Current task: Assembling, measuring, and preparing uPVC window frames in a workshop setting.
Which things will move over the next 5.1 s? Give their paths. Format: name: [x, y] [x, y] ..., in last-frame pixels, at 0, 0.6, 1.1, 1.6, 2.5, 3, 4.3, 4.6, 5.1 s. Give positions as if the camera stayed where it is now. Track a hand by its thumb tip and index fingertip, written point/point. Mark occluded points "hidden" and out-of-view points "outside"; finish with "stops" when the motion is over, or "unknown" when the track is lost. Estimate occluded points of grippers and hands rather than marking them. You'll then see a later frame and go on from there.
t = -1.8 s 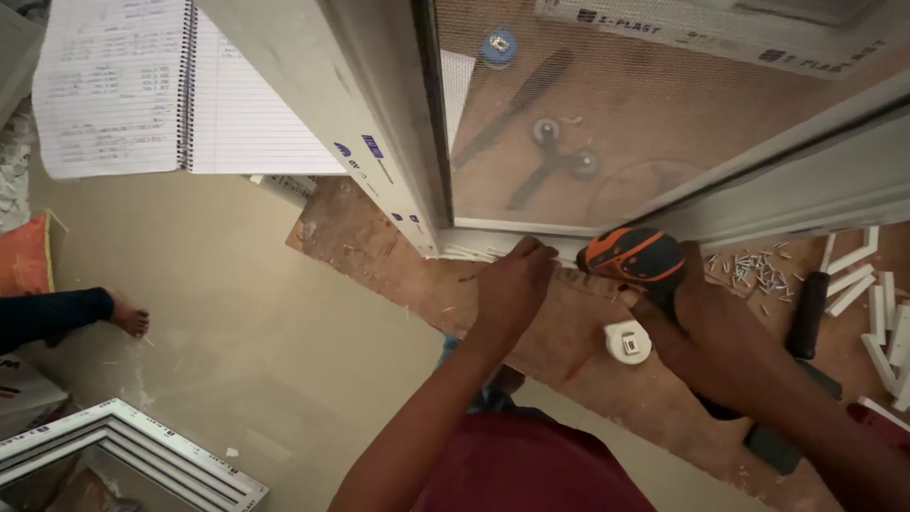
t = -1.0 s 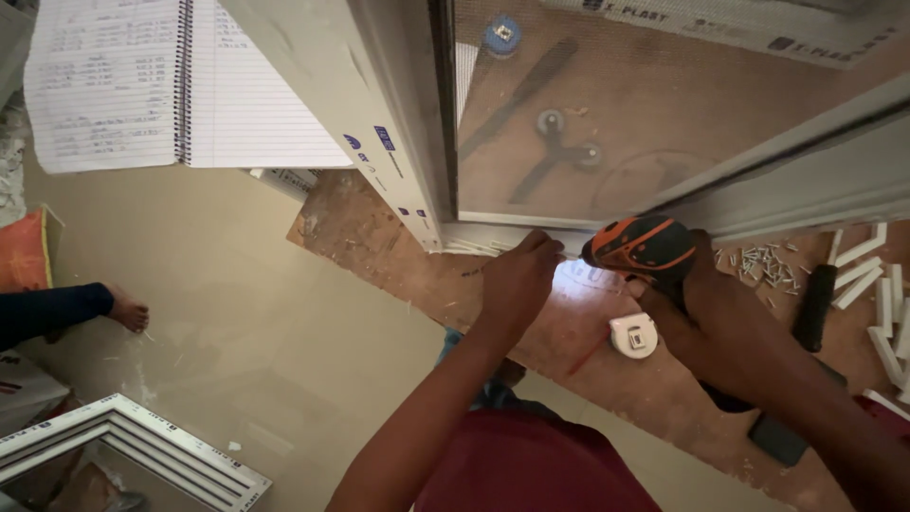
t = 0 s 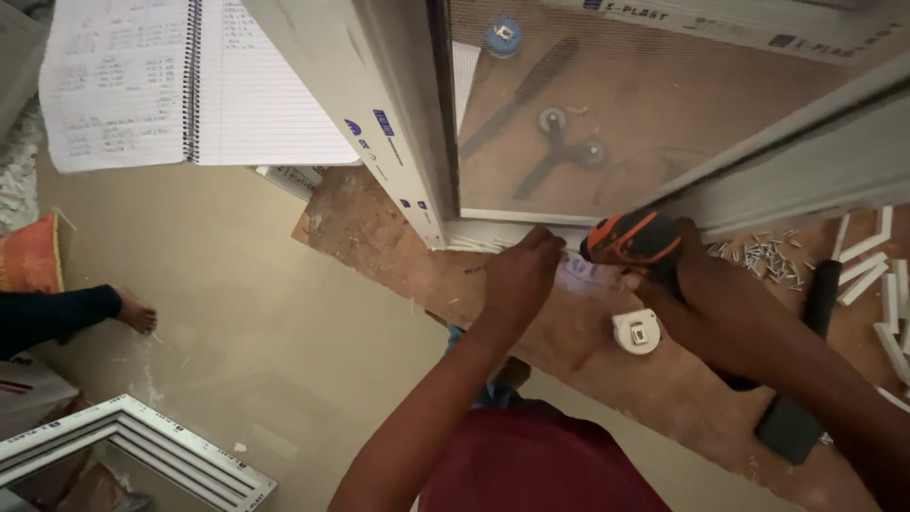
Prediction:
orange and black cordless drill: [643, 253] [777, 343] [750, 386] [752, 415] outside stops
white uPVC window frame with mesh: [569, 100] [569, 100] [569, 100] [569, 100] [569, 100] [569, 100] [674, 6] [673, 36] [653, 26]
left hand: [556, 254]/[560, 246] [563, 259]/[554, 226] [556, 253]/[544, 233] [505, 276]/[484, 267] [516, 295]/[513, 260] [479, 245]/[492, 222] unknown
right hand: [626, 280]/[657, 234] [738, 384]/[752, 337] [716, 405]/[746, 369] [696, 383]/[737, 344] [608, 345]/[621, 307] [537, 256]/[549, 222] unknown

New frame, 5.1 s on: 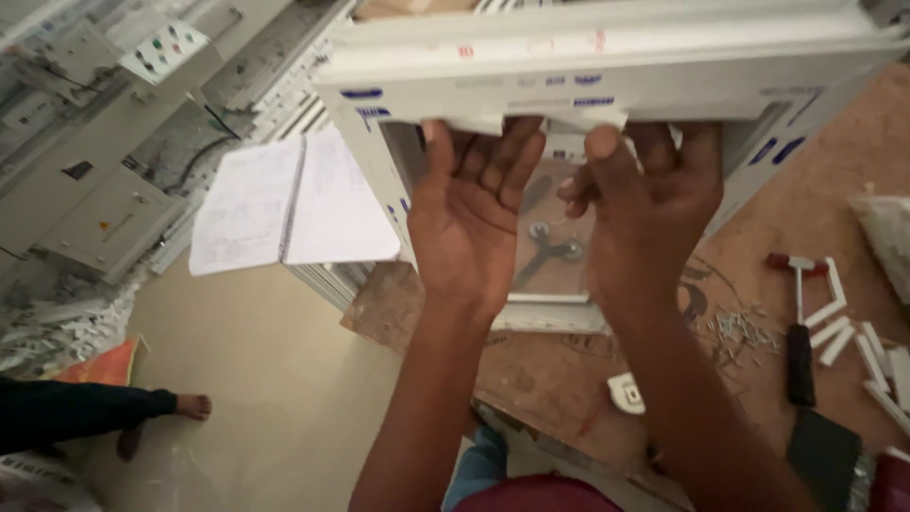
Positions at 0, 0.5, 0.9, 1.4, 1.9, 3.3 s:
white uPVC window frame with mesh: [569, 171] [573, 177] [578, 172] [579, 176] [579, 190] [550, 202]
left hand: [425, 129]/[482, 101] [440, 135]/[489, 110] [456, 133]/[491, 113] [504, 135]/[505, 119] [479, 124]/[511, 125] [575, 394]/[574, 370]
right hand: [605, 137]/[654, 93] [614, 132]/[649, 107] [616, 134]/[636, 113] [660, 216]/[652, 201] [686, 315]/[690, 308] [606, 420]/[625, 365]

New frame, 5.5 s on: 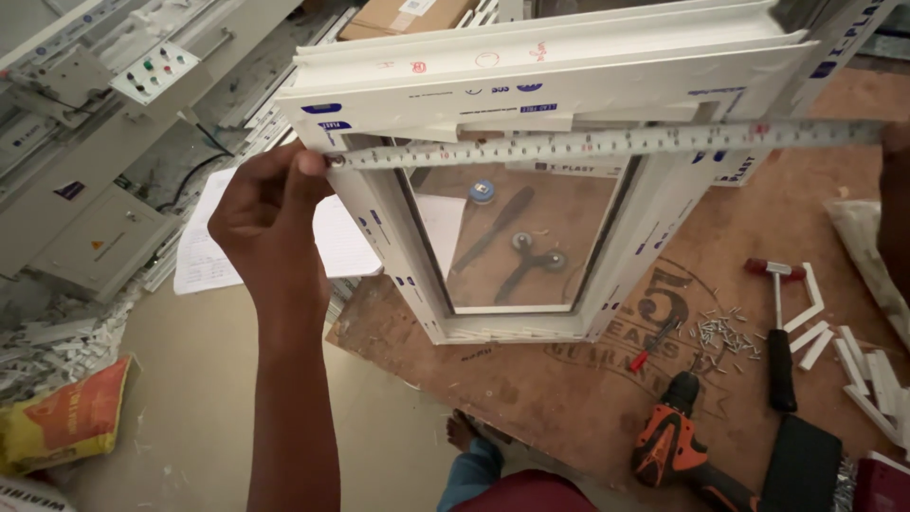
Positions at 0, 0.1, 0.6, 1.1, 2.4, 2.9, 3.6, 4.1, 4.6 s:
white uPVC window frame with mesh: [523, 199] [523, 199] [523, 199] [523, 199] [523, 199] [486, 224] [447, 250] [446, 285] [443, 302]
blue and white tape measure: hidden hidden [652, 358] [648, 355] [643, 389] [651, 323] [657, 310] stops
left hand: [309, 157]/[303, 149] [326, 181]/[308, 172] [419, 341]/[413, 332] [425, 335]/[418, 328] [453, 343]/[442, 323] unknown
right hand: [819, 278]/[832, 255] [773, 291]/[784, 271] [634, 352]/[641, 342] [635, 351]/[639, 341] [622, 402]/[636, 353] [639, 346]/[638, 305] [670, 301]/[678, 228] [576, 279]/[560, 227] [365, 376]/[373, 366]

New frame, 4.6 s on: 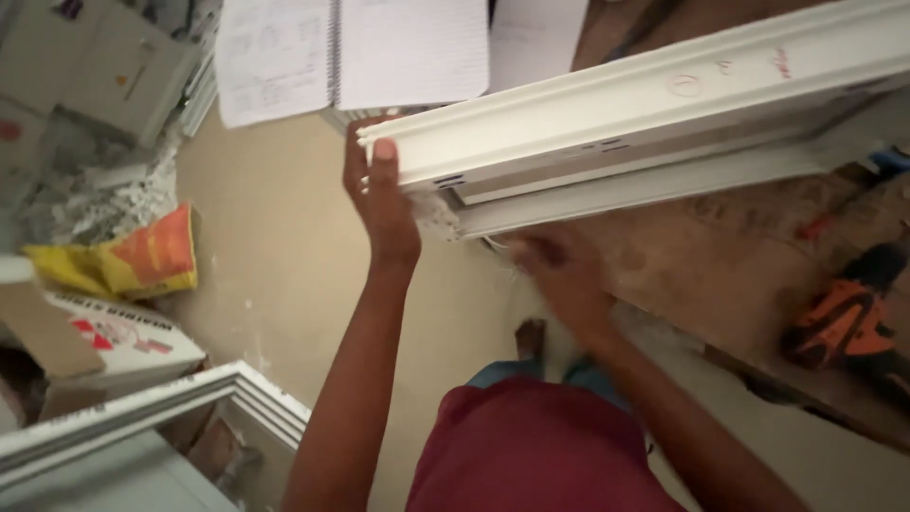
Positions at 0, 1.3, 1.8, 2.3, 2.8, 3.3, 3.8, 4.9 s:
white uPVC window frame with mesh: [654, 149] [637, 151] [629, 149] [628, 151] [632, 152] [641, 151] [651, 153] [650, 145]
right hand: [515, 248]/[519, 236] [459, 224]/[454, 206] [456, 219]/[450, 210] [439, 213]/[433, 193] [455, 217]/[443, 203] [789, 202]/[808, 202] [842, 145]/[865, 167] outside

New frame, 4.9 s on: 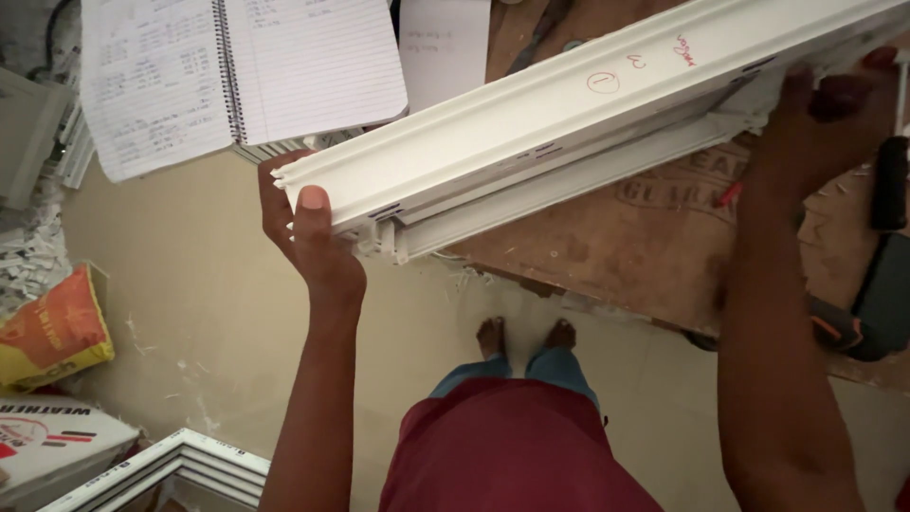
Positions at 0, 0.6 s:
right hand: [812, 74]/[850, 76] [804, 101]/[832, 99]

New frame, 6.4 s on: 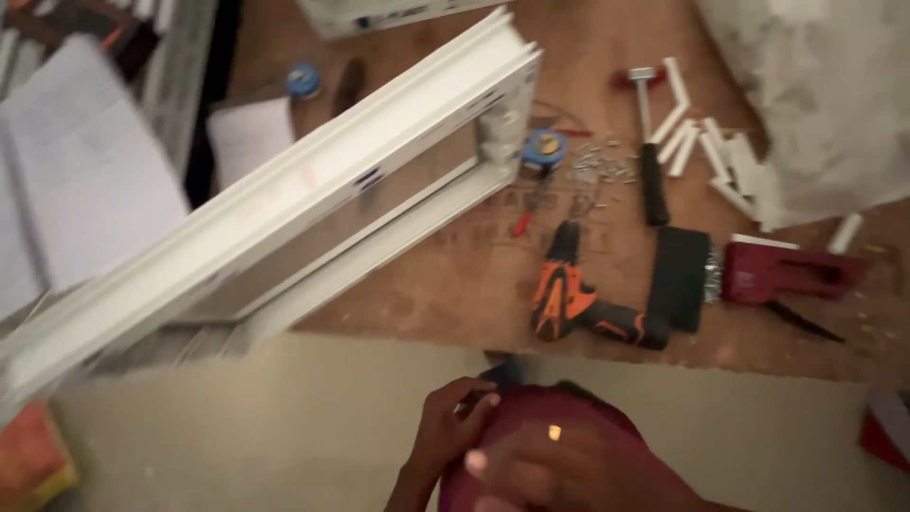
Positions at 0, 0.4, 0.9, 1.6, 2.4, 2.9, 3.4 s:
orange and black cordless drill: [576, 299] [576, 299] [585, 290] [588, 311] [585, 292] [591, 275] [591, 275]
red staple gun: [789, 274] [789, 274] [780, 272] [820, 299] [850, 304] stops
clear plastic bag of white pieces: [810, 100] [810, 100] [810, 100] [810, 100] hidden hidden outside
left hand: [497, 399]/[493, 390] [506, 350]/[499, 335] [579, 280]/[548, 244] [589, 273]/[566, 241] [633, 251]/[612, 215] [711, 188]/[698, 155] [753, 174]/[745, 132]
right hand: [491, 500]/[480, 450] [550, 383]/[552, 338] [749, 316]/[743, 250] [805, 328]/[794, 259] unknown

